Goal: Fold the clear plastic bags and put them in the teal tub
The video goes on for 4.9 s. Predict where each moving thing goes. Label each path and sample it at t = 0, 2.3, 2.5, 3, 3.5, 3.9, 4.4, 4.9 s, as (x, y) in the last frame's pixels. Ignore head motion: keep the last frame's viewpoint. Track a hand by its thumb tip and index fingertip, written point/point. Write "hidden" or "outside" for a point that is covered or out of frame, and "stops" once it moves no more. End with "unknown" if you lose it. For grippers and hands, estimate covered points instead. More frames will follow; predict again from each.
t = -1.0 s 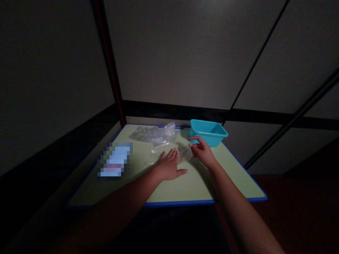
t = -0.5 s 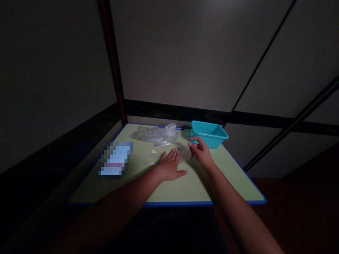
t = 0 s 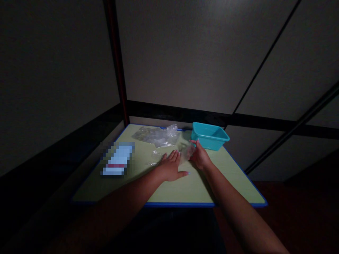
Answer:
clear plastic bag: (181, 154) (179, 154) (181, 153) (184, 154) (180, 156) (182, 154) (172, 155) (169, 156)
left hand: (189, 173)/(181, 154) (186, 169)/(180, 151) (185, 168)/(184, 153) (185, 176)/(184, 155) (181, 169)/(179, 152) (184, 178)/(186, 163) (168, 145)/(166, 152) (169, 141)/(165, 154)
right hand: (196, 139)/(190, 141) (182, 149)/(177, 154) (187, 147)/(182, 151) (191, 145)/(187, 150) (191, 145)/(187, 150) (188, 146)/(184, 147) (182, 152)/(178, 147) (176, 161)/(173, 147)

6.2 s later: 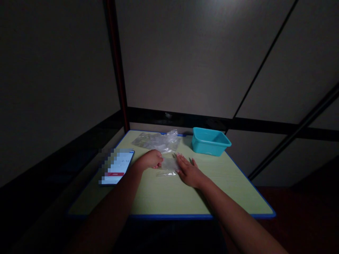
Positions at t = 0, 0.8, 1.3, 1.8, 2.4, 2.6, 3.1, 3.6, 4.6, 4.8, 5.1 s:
left hand: (163, 160)/(161, 164) (161, 163)/(158, 168) (160, 164)/(156, 168) (176, 170)/(171, 154) (176, 173)/(174, 156) (174, 173)/(176, 158) (171, 171)/(174, 159) (168, 174)/(169, 156) (162, 152)/(159, 161) (168, 169)/(162, 175) (165, 175)/(154, 177)
right hand: (179, 171)/(177, 155) (177, 171)/(173, 159) (176, 172)/(172, 161) (174, 173)/(172, 160) (178, 169)/(174, 157) (179, 168)/(176, 155) (179, 176)/(175, 159) (178, 174)/(174, 159) (171, 183)/(165, 173) stops

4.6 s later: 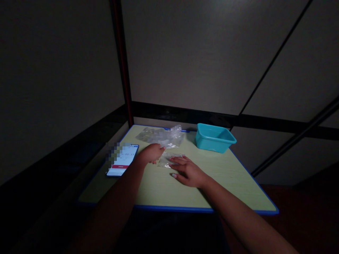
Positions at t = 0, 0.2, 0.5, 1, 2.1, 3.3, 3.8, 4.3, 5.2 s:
clear plastic bag: (167, 160) (170, 159) (169, 159) (168, 159) (167, 159) (167, 160) (167, 160) (168, 160) (176, 160)
left hand: (166, 147)/(163, 155) (172, 164)/(166, 169) (169, 169)/(158, 171) (158, 169)/(162, 168) (160, 168)/(161, 169) (163, 169)/(160, 172) (164, 171)/(162, 170) (169, 145)/(169, 150) (177, 159)/(176, 147)
right hand: (175, 177)/(169, 167) (175, 177)/(168, 167) (174, 177)/(168, 167) (175, 176)/(168, 165) (175, 172)/(167, 167) (176, 172)/(168, 166) (175, 175)/(167, 169) (175, 176)/(167, 165) (183, 163)/(179, 150)

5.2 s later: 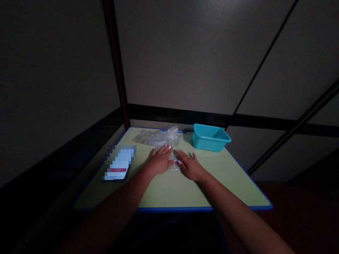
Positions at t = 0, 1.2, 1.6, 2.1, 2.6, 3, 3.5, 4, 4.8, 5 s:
clear plastic bag: (174, 161) (169, 161) (168, 161) (166, 161) (166, 161) (166, 161) (166, 161) (166, 161) (167, 162) (170, 161)
left hand: (174, 160)/(174, 148) (170, 152)/(167, 162) (170, 169)/(159, 174) (164, 171)/(161, 173) (162, 174)/(163, 171) (163, 173)/(165, 170) (162, 173)/(164, 170) (163, 173)/(162, 171) (170, 149)/(169, 154) (171, 148)/(173, 151)
right hand: (180, 163)/(176, 151) (175, 173)/(169, 170) (176, 173)/(171, 172) (174, 174)/(168, 168) (175, 175)/(167, 166) (176, 176)/(167, 166) (175, 178)/(167, 169) (175, 179)/(168, 172) stops

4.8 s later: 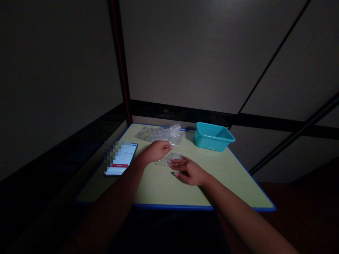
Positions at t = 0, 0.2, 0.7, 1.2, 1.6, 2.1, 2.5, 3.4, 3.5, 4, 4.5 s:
clear plastic bag: (168, 159) (172, 159) (177, 159) (175, 159) (175, 158) (175, 160) (175, 161) (178, 161) (179, 160) (181, 160) (176, 161)
left hand: (172, 147)/(172, 152) (174, 146)/(175, 149) (180, 158)/(179, 151) (170, 156)/(170, 148) (171, 154)/(171, 146) (174, 158)/(169, 146) unknown
right hand: (176, 176)/(169, 169) (176, 176)/(169, 170) (176, 175)/(172, 174) (176, 177)/(168, 167) (180, 164)/(175, 153) (179, 163)/(177, 152) (182, 163)/(182, 151) stops

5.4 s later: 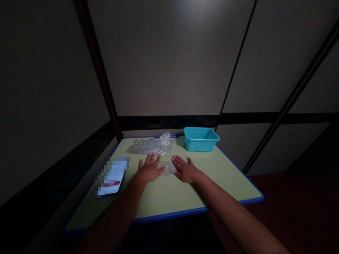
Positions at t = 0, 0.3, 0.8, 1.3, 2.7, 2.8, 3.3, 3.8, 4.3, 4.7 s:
left hand: (166, 166)/(160, 155) (163, 164)/(158, 153) (168, 169)/(169, 159) (155, 153)/(144, 141) unknown
right hand: (172, 171)/(171, 158) (173, 172)/(172, 158) (171, 175)/(172, 154) (191, 147)/(203, 134) (173, 172)/(170, 160) (173, 172)/(169, 160) (175, 172)/(172, 158) (185, 151)/(185, 151) (186, 153)/(185, 150) (184, 154)/(183, 152)

